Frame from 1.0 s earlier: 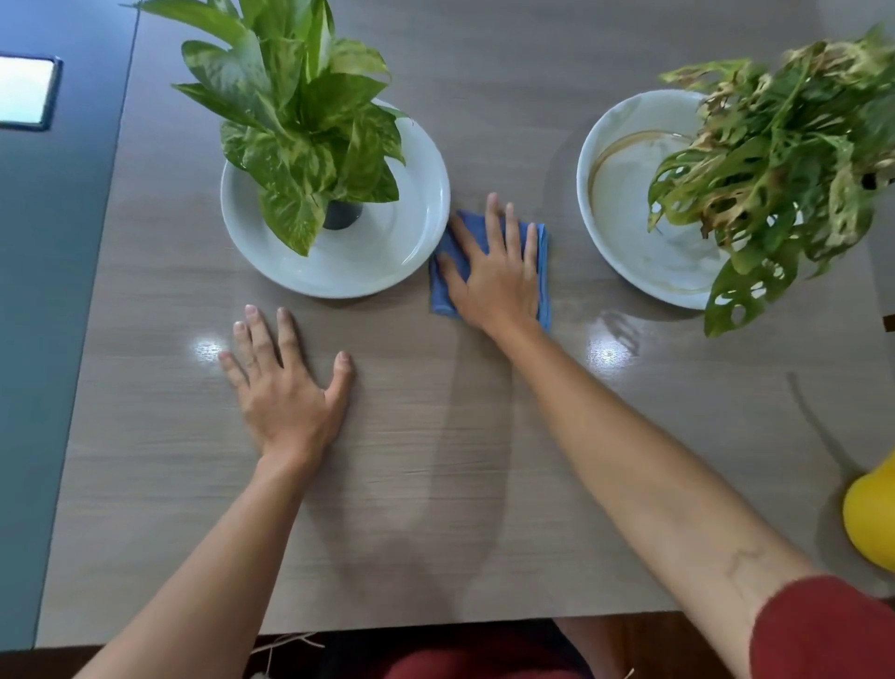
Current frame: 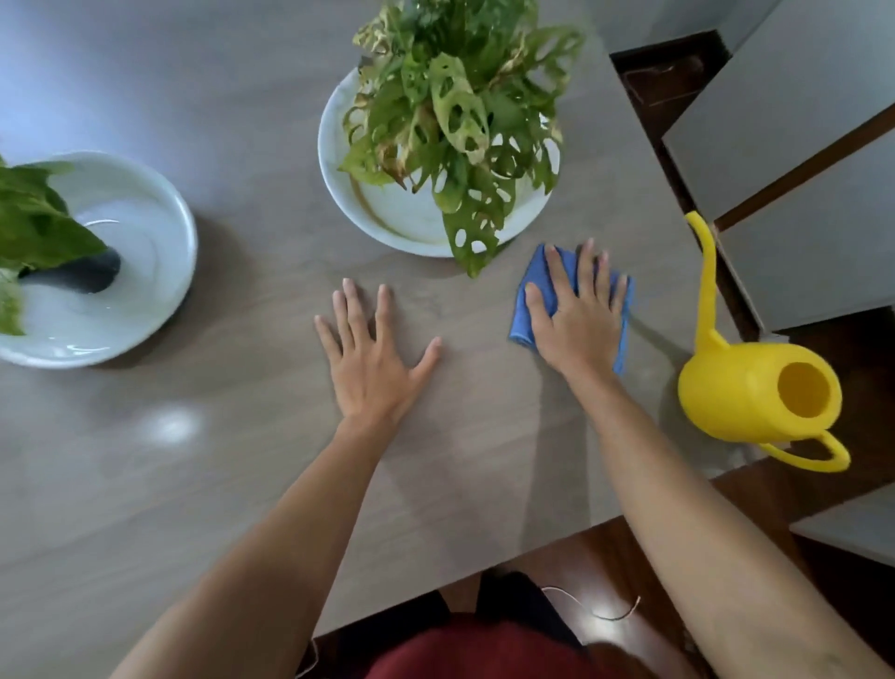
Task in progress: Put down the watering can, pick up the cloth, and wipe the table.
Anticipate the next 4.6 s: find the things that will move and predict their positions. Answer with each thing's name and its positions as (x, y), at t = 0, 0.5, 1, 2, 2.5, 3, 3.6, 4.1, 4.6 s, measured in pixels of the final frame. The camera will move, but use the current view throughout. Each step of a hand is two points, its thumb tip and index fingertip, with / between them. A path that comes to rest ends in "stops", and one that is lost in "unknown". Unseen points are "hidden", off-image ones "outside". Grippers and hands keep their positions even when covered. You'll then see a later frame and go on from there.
folded blue cloth: (571, 305) (634, 200) (491, 323) (44, 516) outside outside outside outside outside
left hand: (434, 338)/(380, 289) (440, 339)/(379, 290) (360, 382)/(319, 344) outside outside outside (64, 489)/(25, 450) (72, 587)/(29, 545) (241, 511)/(199, 464)
right hand: (537, 287)/(557, 253) (605, 176)/(635, 153) (457, 303)/(478, 265) (27, 513)/(15, 462) outside outside (125, 483)/(121, 419) (249, 475)/(262, 412) (386, 448)/(403, 389)

